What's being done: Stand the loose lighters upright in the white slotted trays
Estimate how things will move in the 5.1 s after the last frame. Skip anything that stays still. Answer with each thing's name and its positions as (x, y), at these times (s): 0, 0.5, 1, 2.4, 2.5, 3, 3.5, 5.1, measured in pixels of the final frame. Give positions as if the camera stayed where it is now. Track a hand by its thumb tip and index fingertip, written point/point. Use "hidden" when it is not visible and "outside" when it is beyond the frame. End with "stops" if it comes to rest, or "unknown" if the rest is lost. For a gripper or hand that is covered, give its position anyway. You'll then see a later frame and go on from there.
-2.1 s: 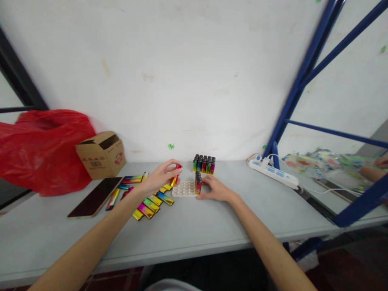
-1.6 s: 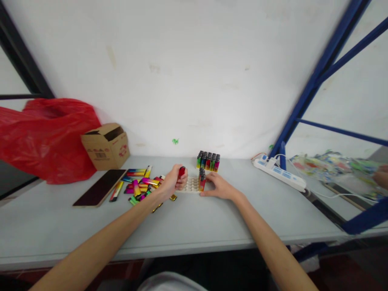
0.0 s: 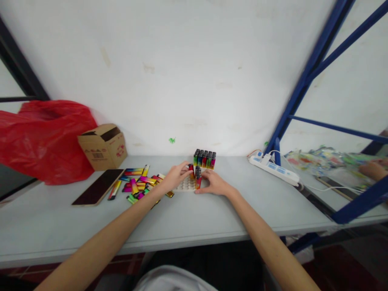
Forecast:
gold lighter: hidden hidden hidden (175, 169) (175, 169) (175, 170) (187, 172) (192, 173)
left hand: (196, 173)/(193, 169) (194, 177)/(193, 175) (148, 166)/(147, 163) (178, 160)/(177, 172) (178, 161)/(175, 172) (177, 161)/(180, 170) (191, 173)/(190, 173) (155, 171)/(151, 170)

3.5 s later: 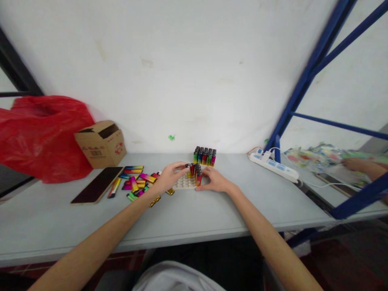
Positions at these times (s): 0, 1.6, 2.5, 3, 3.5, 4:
left hand: (192, 170)/(190, 171) (154, 169)/(151, 168) (175, 155)/(179, 161) (180, 158)/(178, 166) (178, 160)/(175, 171) (178, 158)/(180, 167)

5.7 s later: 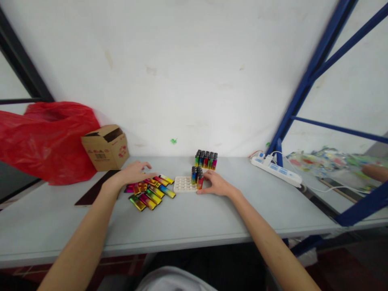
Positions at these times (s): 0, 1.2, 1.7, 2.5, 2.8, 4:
magenta and gold lighter: hidden (178, 172) (179, 175) (194, 180) stops
left hand: (155, 177)/(151, 171) (181, 164)/(181, 175) (182, 170)/(180, 177) (196, 180)/(196, 177) (198, 182)/(197, 175) (155, 184)/(158, 173)

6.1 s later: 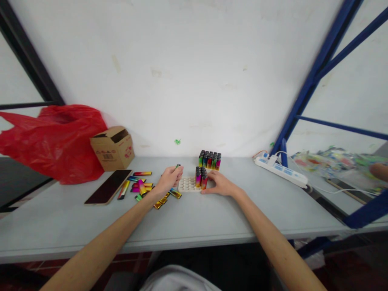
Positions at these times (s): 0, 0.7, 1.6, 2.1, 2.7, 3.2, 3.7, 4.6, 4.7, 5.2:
green and gold lighter: (178, 171) (188, 178) (199, 183) stops
blue and gold lighter: (175, 193) (175, 193) (175, 193) (175, 193) (175, 190) (178, 169) (183, 170) (187, 170) (189, 171) (193, 174)
left hand: (187, 167)/(178, 176) (195, 172)/(191, 175) (198, 180)/(201, 178) (181, 178)/(179, 175) (172, 189)/(172, 186) (182, 158)/(181, 159) (186, 165)/(182, 176) (193, 170)/(189, 169) (195, 171)/(192, 169) (195, 178)/(197, 174)

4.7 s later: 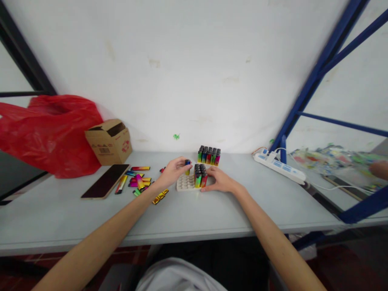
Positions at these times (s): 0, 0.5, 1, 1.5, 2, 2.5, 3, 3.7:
red and gold lighter: (162, 171) (162, 171) (162, 171) (165, 172) (165, 161) (176, 168) (173, 165) (178, 168)
left hand: (194, 166)/(191, 164) (194, 174)/(196, 170) (160, 177)/(168, 167) (167, 172)/(166, 173) (171, 154)/(172, 149) (184, 162)/(183, 167) (178, 159)/(174, 170) (185, 161)/(182, 167)

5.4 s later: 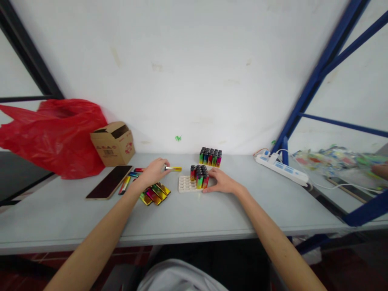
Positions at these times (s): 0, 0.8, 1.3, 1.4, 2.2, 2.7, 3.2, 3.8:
gold lighter: hidden (175, 168) (177, 169) (177, 168) (191, 177) stops
yellow gold lighter: (164, 189) (164, 189) (164, 189) (164, 189) hidden hidden hidden (168, 181)

